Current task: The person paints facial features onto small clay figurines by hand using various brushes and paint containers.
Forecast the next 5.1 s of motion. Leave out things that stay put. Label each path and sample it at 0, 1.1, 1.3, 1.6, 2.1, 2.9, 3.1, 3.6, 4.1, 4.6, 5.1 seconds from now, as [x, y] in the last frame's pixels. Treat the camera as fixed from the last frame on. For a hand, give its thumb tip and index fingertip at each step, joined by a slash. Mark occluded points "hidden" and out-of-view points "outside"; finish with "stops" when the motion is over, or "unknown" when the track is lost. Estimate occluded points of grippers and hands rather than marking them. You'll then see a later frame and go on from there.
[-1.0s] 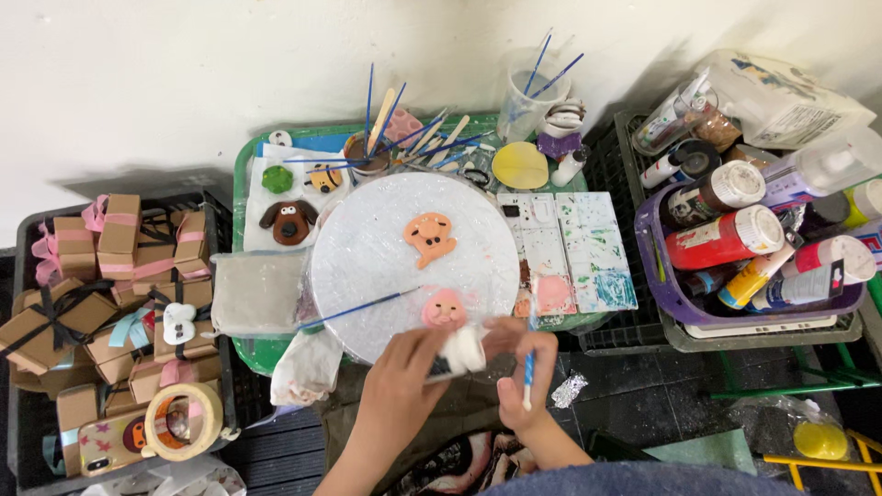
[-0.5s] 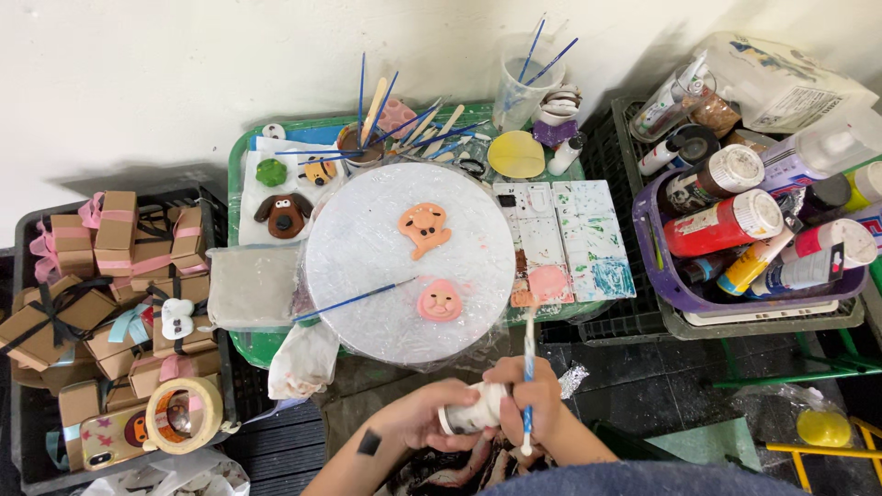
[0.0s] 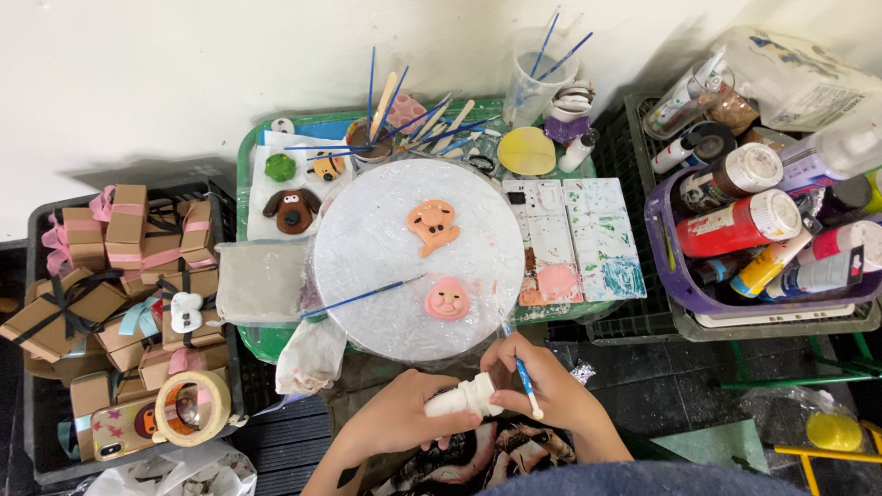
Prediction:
small white paint bottle: [449, 404] [346, 277] [367, 265] [373, 254] [373, 254] [373, 254] [373, 254] [373, 254] [373, 254] [396, 272] [416, 292]
white bottle cap: [484, 394] [503, 270] [496, 265] stops
blue-handled brush with white ends: [520, 364] [547, 286] [568, 296] [491, 375] [367, 390] [346, 377] [348, 379] [356, 380] [444, 349] [542, 331] [468, 363]
paint-stained white tissue: [311, 357] [311, 357] [311, 357] [311, 357] [290, 356] [296, 346] [308, 346] [312, 341] [302, 349] stops
left hand: [475, 419]/[470, 415] [377, 285]/[344, 251] [386, 285]/[337, 240] [262, 354]/[228, 341] [286, 391]/[293, 380] [274, 383]/[300, 368] [294, 375]/[307, 369] [292, 368]/[301, 365] [302, 357]/[255, 340] [393, 295]/[372, 257] [421, 319]/[406, 281]
right hand: [488, 400]/[514, 370] [507, 289]/[538, 281] [574, 308]/[566, 288] [472, 371]/[483, 358] [363, 393]/[362, 385] [345, 378]/[343, 375] [344, 381]/[341, 377] [357, 386]/[354, 381] [450, 347]/[440, 344] [529, 333]/[533, 322] [453, 349]/[460, 341]

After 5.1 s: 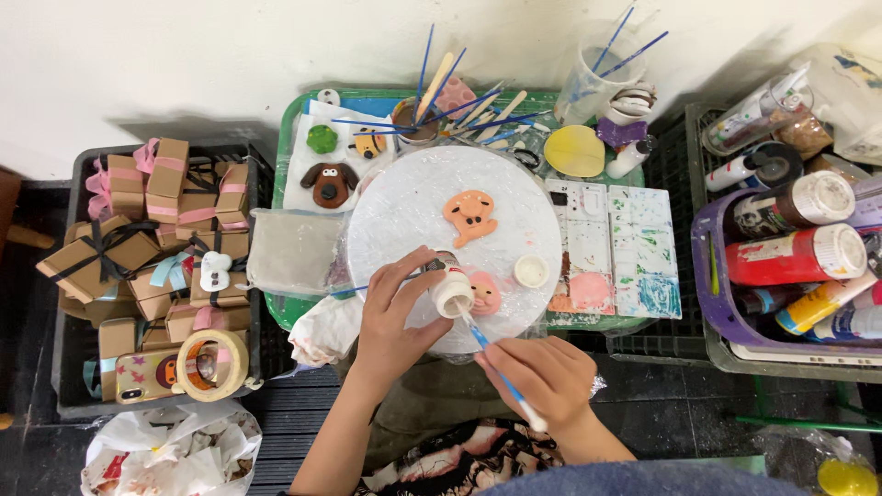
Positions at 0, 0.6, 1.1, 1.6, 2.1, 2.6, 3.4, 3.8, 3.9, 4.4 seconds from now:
small white paint bottle: [445, 287] [451, 291] [447, 287] [439, 293] [440, 297] [436, 294] [435, 295] stops
blue-handled brush with white ends: [498, 368] [491, 355] [524, 348] [618, 344] [631, 326] [615, 316] [612, 316] [611, 316] [615, 313] [616, 309]
right hand: [481, 351]/[493, 344] [475, 342]/[476, 332] [508, 339]/[517, 335] [623, 343]/[632, 337] [635, 328]/[642, 326] [611, 314]/[619, 309] [609, 313]/[614, 309] [608, 313]/[611, 310] [607, 311]/[611, 308] [608, 305]/[611, 304]

